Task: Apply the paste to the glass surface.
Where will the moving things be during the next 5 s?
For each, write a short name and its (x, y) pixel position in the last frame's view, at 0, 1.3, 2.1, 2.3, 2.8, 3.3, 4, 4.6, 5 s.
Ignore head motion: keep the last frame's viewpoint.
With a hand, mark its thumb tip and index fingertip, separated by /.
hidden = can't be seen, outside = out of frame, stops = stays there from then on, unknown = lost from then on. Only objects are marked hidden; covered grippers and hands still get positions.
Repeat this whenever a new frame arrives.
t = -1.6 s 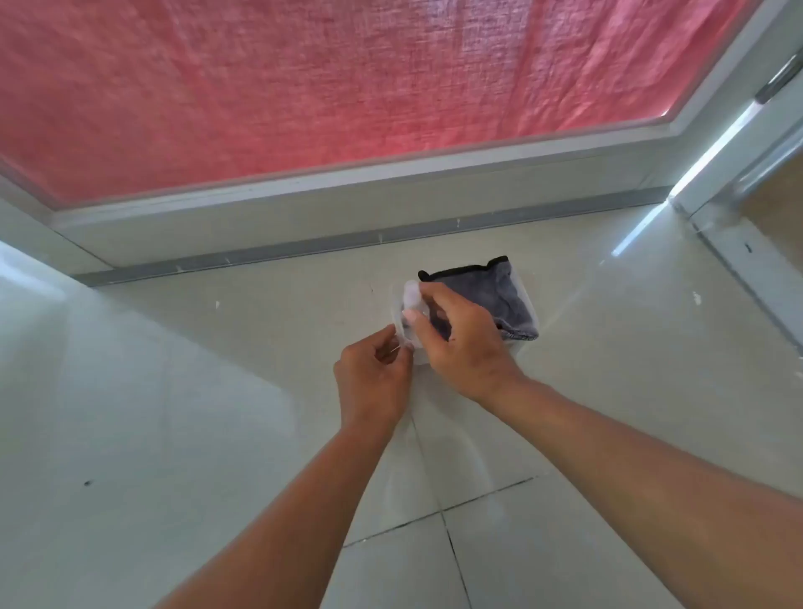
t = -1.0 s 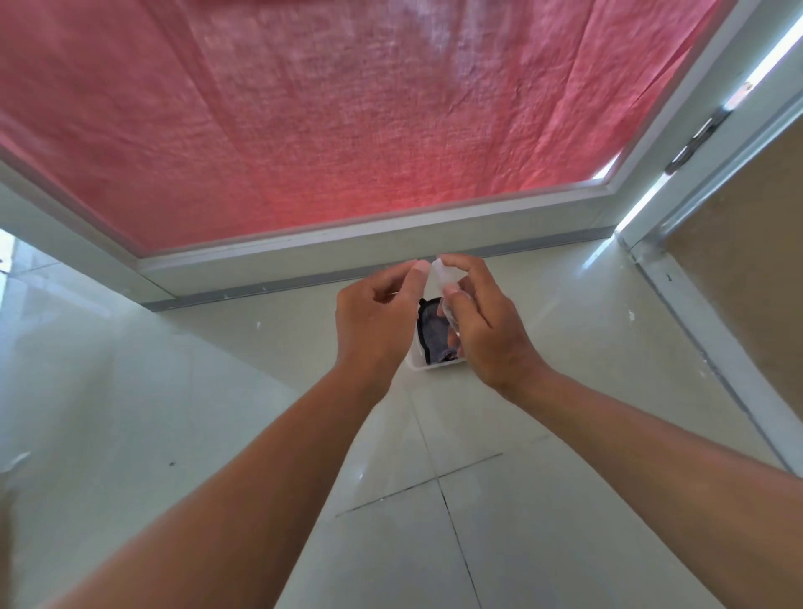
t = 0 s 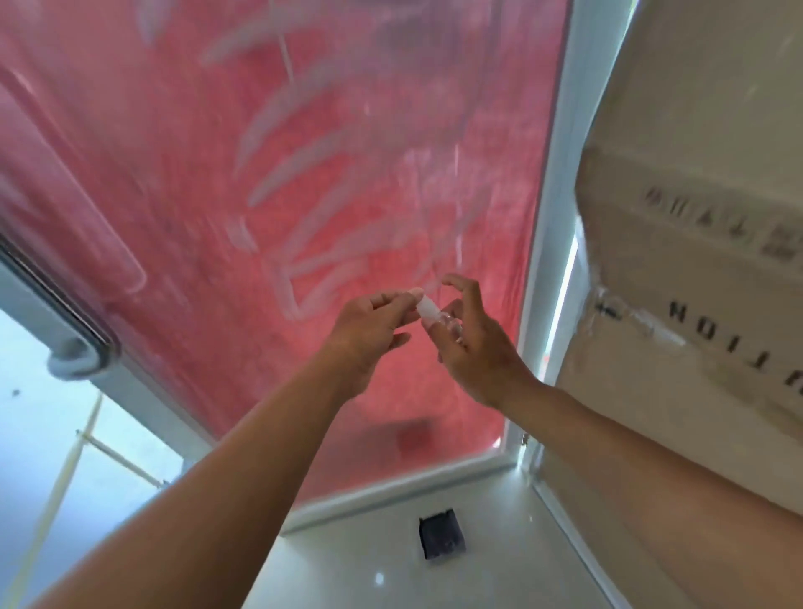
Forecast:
small clear spray bottle: (435, 315) hidden hidden hidden hidden hidden hidden outside outside

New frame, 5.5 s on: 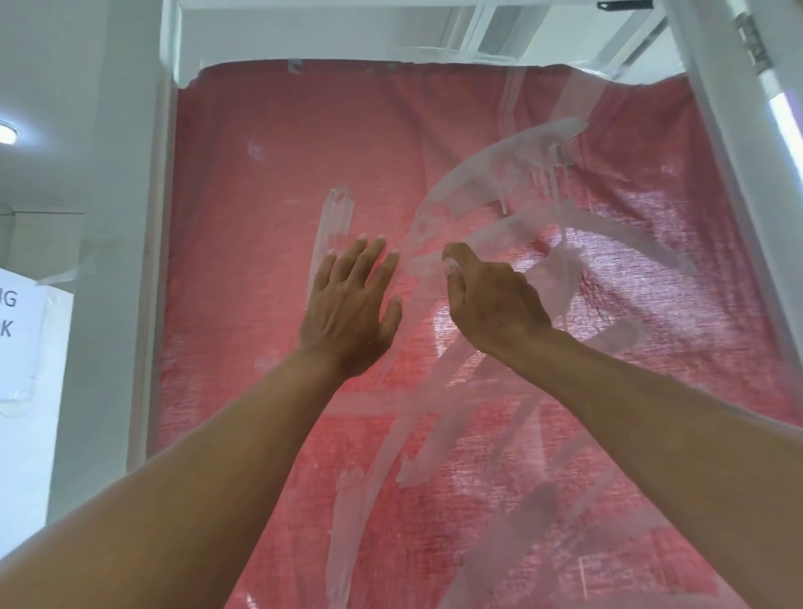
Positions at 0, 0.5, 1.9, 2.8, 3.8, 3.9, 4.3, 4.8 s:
small clear spray bottle: (450, 264) (544, 217) (480, 315) (542, 312) (513, 295) (497, 316) (465, 348) (441, 381)
left hand: (398, 295)/(389, 246) (469, 291)/(443, 238) (420, 372)/(394, 311) (471, 340)/(460, 296) (435, 385)/(424, 327) (431, 390)/(420, 330) (375, 419)/(364, 353) (336, 430)/(327, 368)
right hand: (453, 263)/(445, 254) (545, 218)/(536, 196) (479, 318)/(468, 281) (542, 319)/(530, 294) (516, 295)/(510, 289) (499, 317)/(493, 309) (468, 356)/(464, 326) (446, 390)/(433, 343)

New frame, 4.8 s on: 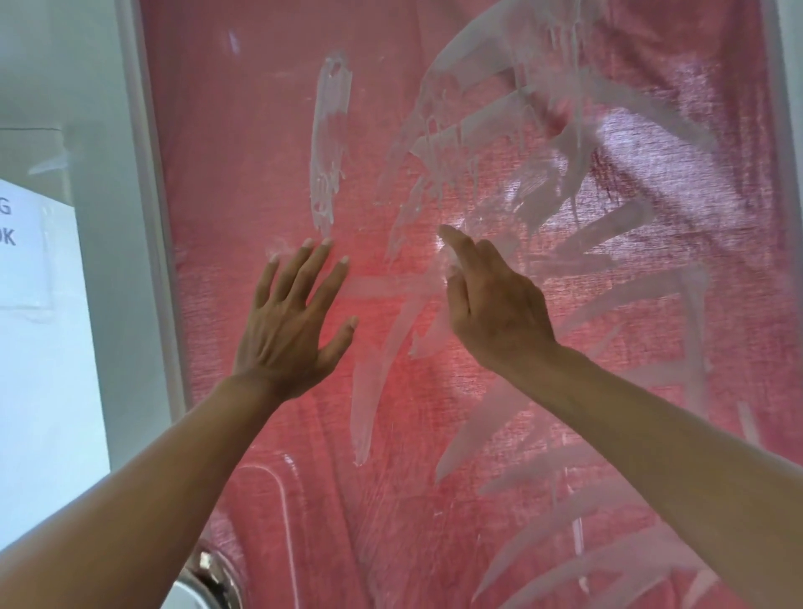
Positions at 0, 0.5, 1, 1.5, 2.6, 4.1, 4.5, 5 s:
small clear spray bottle: (449, 260) (388, 368) (346, 286) (369, 377) (556, 392) (610, 307) (680, 282) (709, 291)
left hand: (350, 312)/(337, 255) (338, 327)/(323, 269) (326, 322)/(301, 264) (332, 355)/(312, 293) (494, 359)/(502, 312) (531, 327)/(536, 289) (564, 316)/(566, 276) (614, 325)/(604, 271)
right hand: (454, 268)/(441, 223) (392, 374)/(377, 345) (347, 287)/(333, 264) (371, 382)/(355, 347) (554, 396)/(542, 370) (610, 305)/(600, 298) (683, 284)/(677, 268) (719, 286)/(706, 287)

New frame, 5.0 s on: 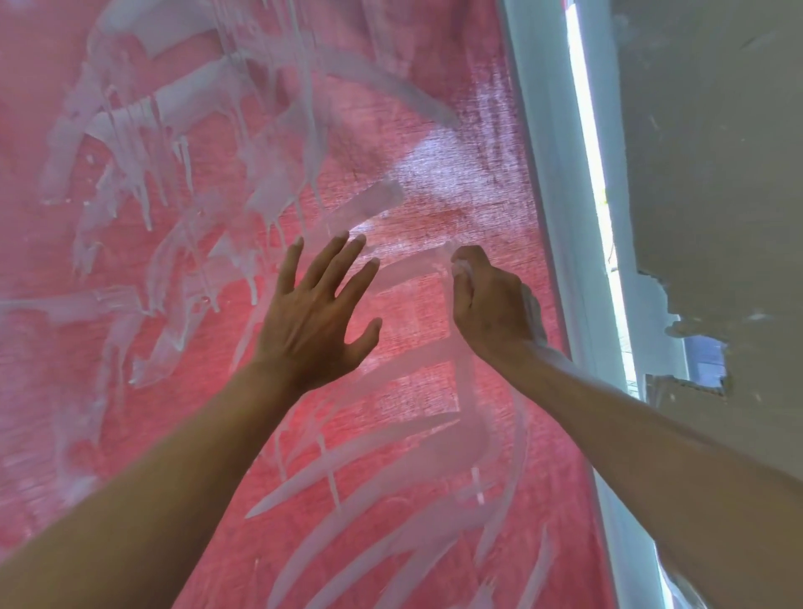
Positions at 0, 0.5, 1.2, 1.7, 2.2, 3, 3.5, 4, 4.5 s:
small clear spray bottle: (459, 267) (477, 349) (415, 366) (371, 321) (349, 218) (340, 409) (307, 404) (311, 460) (328, 484)
left hand: (375, 312)/(363, 257) (393, 352)/(397, 310) (354, 399)/(348, 336) (284, 363)/(270, 302) (284, 283)/(261, 221) (272, 434)/(275, 379) (236, 458)/(229, 389) (239, 472)/(233, 406) (260, 487)/(268, 433)
right hand: (464, 263)/(459, 263) (478, 348)/(469, 335) (415, 367)/(407, 350) (371, 328)/(362, 296) (347, 221)/(343, 209) (340, 419)/(335, 386) (304, 412)/(305, 380) (307, 470)/(306, 432) (325, 491)/(327, 459)

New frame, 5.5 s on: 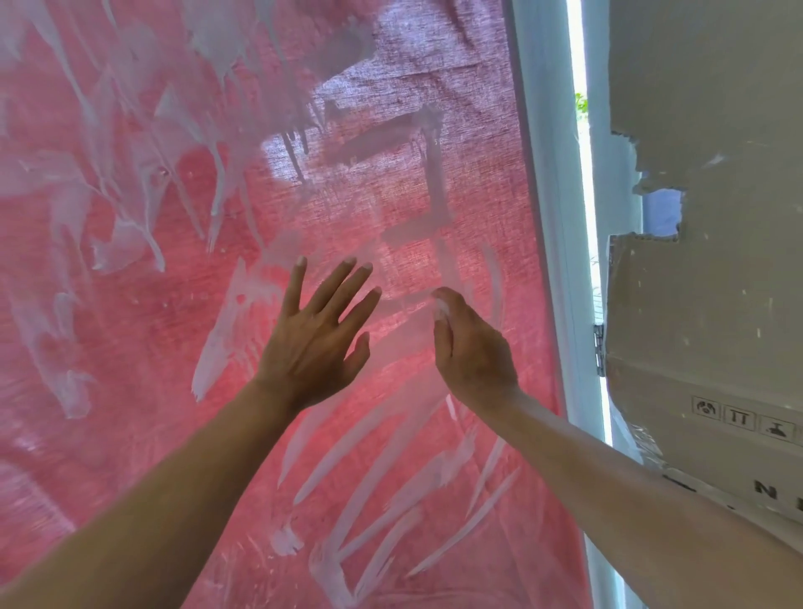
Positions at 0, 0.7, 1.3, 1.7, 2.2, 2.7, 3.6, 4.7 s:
small clear spray bottle: (440, 309) (464, 277) (459, 326) (421, 334) (404, 355) (364, 410) (466, 374) (499, 243)
left hand: (361, 325)/(367, 285) (378, 308)/(379, 265) (386, 321)/(388, 279) (316, 377)/(322, 330) (303, 397)/(311, 350) (301, 403)/(313, 360) (367, 382)/(375, 347) (443, 284)/(444, 239)
right hand: (440, 314)/(434, 291) (466, 277)/(460, 245) (461, 328)/(452, 306) (423, 338)/(417, 317) (400, 359)/(400, 334) (361, 412)/(358, 386) (462, 376)/(461, 360) (498, 240)/(491, 233)

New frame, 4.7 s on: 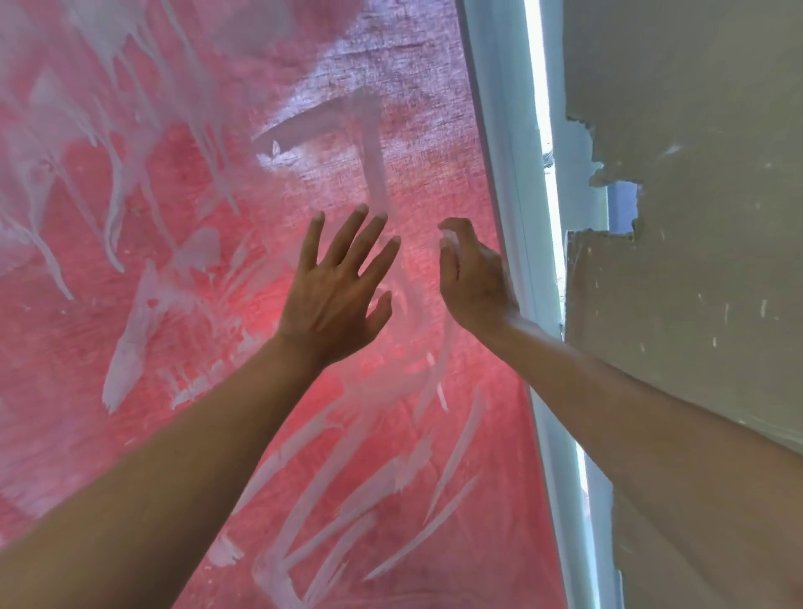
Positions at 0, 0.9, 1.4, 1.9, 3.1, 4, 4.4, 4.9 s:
small clear spray bottle: (448, 240) (422, 378) (378, 432) (336, 482) (338, 560) (394, 587) (449, 546) (458, 512)
left hand: (385, 285)/(386, 236) (352, 383)/(359, 337) (314, 447)/(326, 400) (274, 499)/(290, 455) (265, 553)/(294, 515) (286, 569)/(318, 530) (378, 523)/(406, 486) (395, 512)/(421, 477)
right hand: (445, 237)/(441, 228) (420, 379)/(414, 360) (373, 438)/(372, 414) (332, 483)/(334, 462) (334, 565)/(340, 541) (388, 590)/(391, 573) (446, 541)/(447, 529) (456, 509)/(455, 499)

